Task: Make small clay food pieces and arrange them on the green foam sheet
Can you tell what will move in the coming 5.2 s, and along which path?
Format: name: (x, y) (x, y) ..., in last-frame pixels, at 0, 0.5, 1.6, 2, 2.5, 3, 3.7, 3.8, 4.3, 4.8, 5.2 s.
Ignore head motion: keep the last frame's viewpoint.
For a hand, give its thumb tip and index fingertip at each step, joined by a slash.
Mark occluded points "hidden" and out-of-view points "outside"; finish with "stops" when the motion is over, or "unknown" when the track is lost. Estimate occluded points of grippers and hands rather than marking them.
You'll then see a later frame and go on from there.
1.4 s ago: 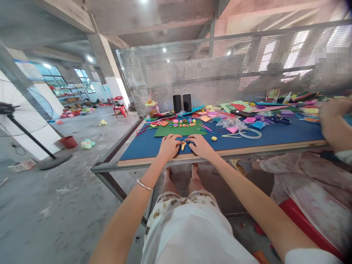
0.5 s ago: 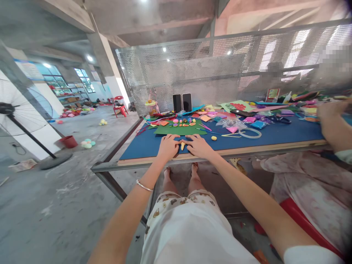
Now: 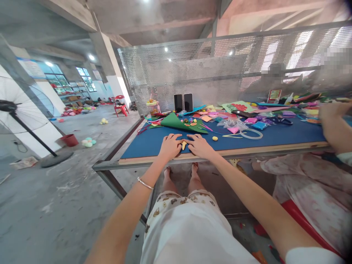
pale yellow and orange clay piece: (184, 145) (184, 145) (184, 145) (184, 145) (184, 145) (184, 145) (182, 139) (182, 138) (183, 138) (183, 136) (182, 135)
left hand: (179, 144)/(185, 141) (178, 143)/(184, 137) (174, 141)/(180, 136) (176, 143)/(182, 138) (176, 143)/(182, 140) (176, 143)/(183, 138) (182, 137)/(181, 139) (182, 135)/(181, 139) (183, 142)/(183, 140) (183, 142)/(183, 138) (184, 138)/(184, 139)
right hand: (189, 144)/(184, 139) (190, 139)/(184, 133) (190, 144)/(182, 143) (190, 144)/(183, 142) (190, 143)/(184, 140) (192, 140)/(186, 135) (183, 142)/(183, 141) (182, 142)/(183, 141) (182, 138)/(183, 139) (182, 135)/(182, 135) (182, 134)/(182, 135)

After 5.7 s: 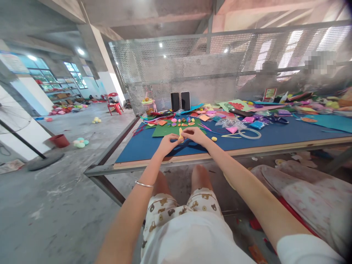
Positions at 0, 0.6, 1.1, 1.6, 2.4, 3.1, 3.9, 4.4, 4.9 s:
left hand: (184, 140)/(184, 142) (182, 137)/(181, 140) (181, 137)/(180, 138) (181, 136)/(181, 138) (179, 135)/(180, 135) (183, 138)/(181, 138) (185, 138)/(181, 140) (184, 137)/(181, 140) (179, 134)/(178, 136)
right hand: (181, 134)/(180, 134) (181, 137)/(177, 135) (180, 140)/(179, 141) (180, 141)/(178, 144) (180, 136)/(180, 143) (180, 135)/(181, 135) (180, 134)/(181, 135) (183, 130)/(181, 130) (185, 135)/(177, 132)

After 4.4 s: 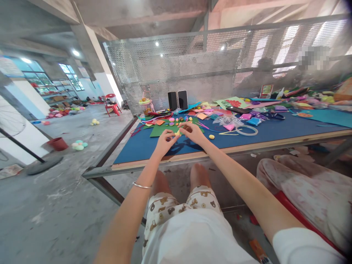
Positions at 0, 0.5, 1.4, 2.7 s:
left hand: (181, 136)/(178, 139) (176, 133)/(176, 135) (178, 135)/(175, 136) (178, 136)/(177, 130)
right hand: (180, 130)/(178, 130) (183, 134)/(174, 132) (184, 135)/(172, 131) (182, 137)/(173, 136)

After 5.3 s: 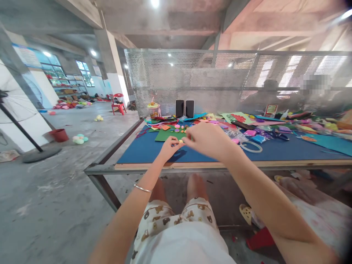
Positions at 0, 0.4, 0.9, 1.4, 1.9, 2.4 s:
left hand: (185, 144)/(183, 146) (182, 139)/(183, 143) (182, 139)/(183, 142) (183, 141)/(180, 140) stops
right hand: (191, 139)/(195, 143) (185, 142)/(178, 139) (183, 141)/(180, 138) (183, 139)/(184, 139) stops

